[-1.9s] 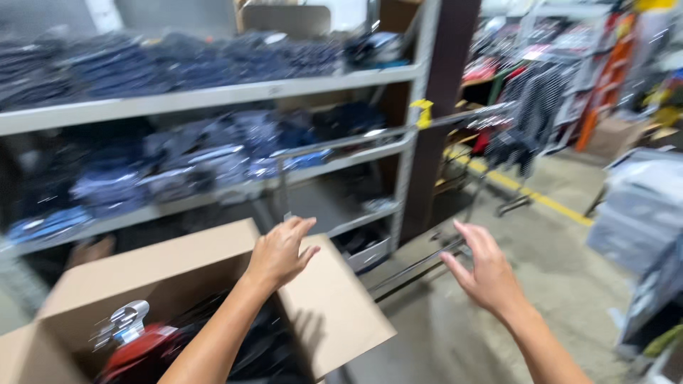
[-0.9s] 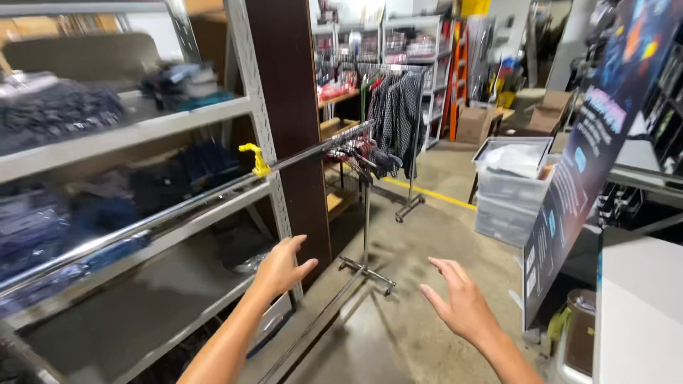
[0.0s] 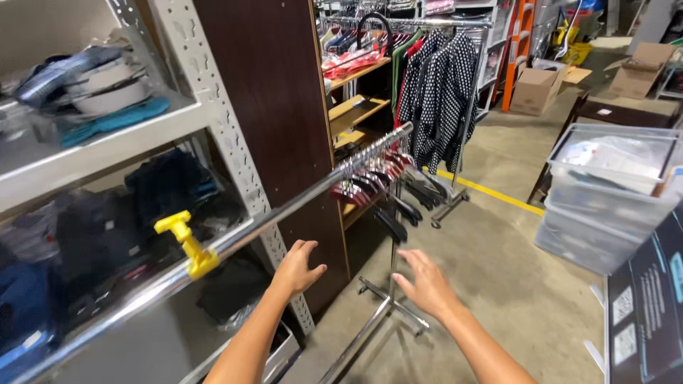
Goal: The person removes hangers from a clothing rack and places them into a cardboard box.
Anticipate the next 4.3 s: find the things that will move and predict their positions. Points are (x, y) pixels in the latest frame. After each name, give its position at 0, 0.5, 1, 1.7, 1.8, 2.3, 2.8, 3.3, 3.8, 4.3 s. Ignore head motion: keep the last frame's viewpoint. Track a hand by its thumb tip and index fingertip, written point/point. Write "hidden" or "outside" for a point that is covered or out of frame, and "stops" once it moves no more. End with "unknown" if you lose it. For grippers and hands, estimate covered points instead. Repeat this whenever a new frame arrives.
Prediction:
dark red and black hanger: (344, 196) (348, 197) (351, 196) (350, 209) (362, 213) (362, 237) outside hidden hidden hidden
left hand: (325, 269)/(317, 245) (326, 213)/(321, 196) (330, 200)/(331, 194) (323, 220)/(325, 214) (330, 224)/(333, 217) (312, 262)/(316, 250) outside unknown
right hand: (399, 278)/(399, 253) (379, 237)/(380, 222) (384, 231)/(380, 222) (390, 243)/(387, 237) (403, 250)/(399, 241) (409, 260)/(404, 251) outside unknown

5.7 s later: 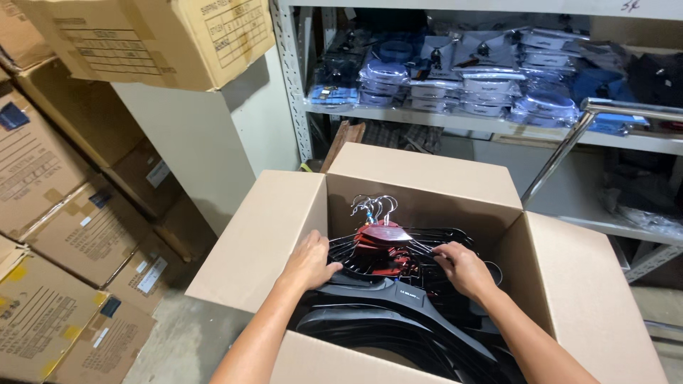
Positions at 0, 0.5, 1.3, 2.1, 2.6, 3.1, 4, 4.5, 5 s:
left hand: (339, 268)/(326, 252) (343, 266)/(333, 239) outside outside outside outside outside outside outside
right hand: (437, 260)/(435, 253) (433, 264)/(435, 244) outside outside outside outside outside outside outside

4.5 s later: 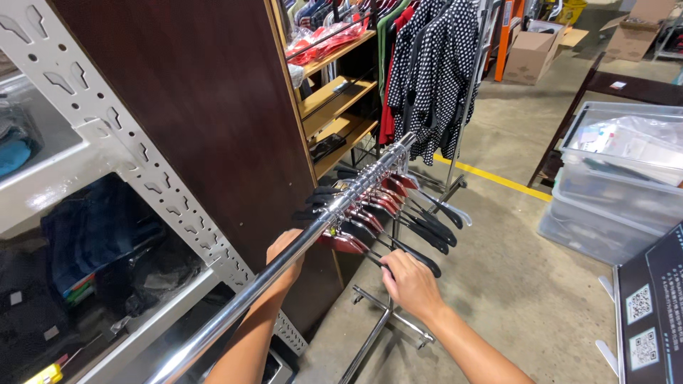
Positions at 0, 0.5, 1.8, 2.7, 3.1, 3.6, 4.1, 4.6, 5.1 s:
red and black hanger with green size marker: (341, 244) (339, 287) hidden hidden hidden hidden hidden hidden hidden
left hand: (307, 238)/(307, 240) (301, 280)/(304, 272) unknown
right hand: (381, 269)/(381, 264) (402, 292)/(395, 285) unknown

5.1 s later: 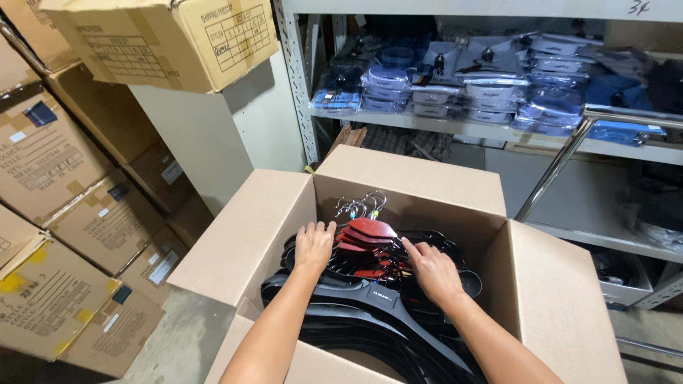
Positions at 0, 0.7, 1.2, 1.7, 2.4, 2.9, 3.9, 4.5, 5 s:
left hand: (330, 234)/(329, 230) (338, 247)/(336, 224) (585, 256)/(590, 205) outside outside outside outside outside outside
right hand: (412, 262)/(405, 243) (430, 291)/(434, 254) outside unknown

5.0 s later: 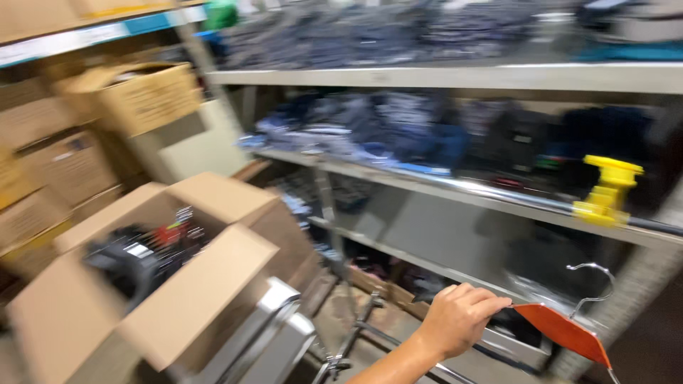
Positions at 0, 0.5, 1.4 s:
orange-red and black hanger: (562, 332) (287, 260) (172, 191)
left hand: (484, 310)/(507, 302) (237, 275)/(256, 255) (152, 219)/(158, 200)

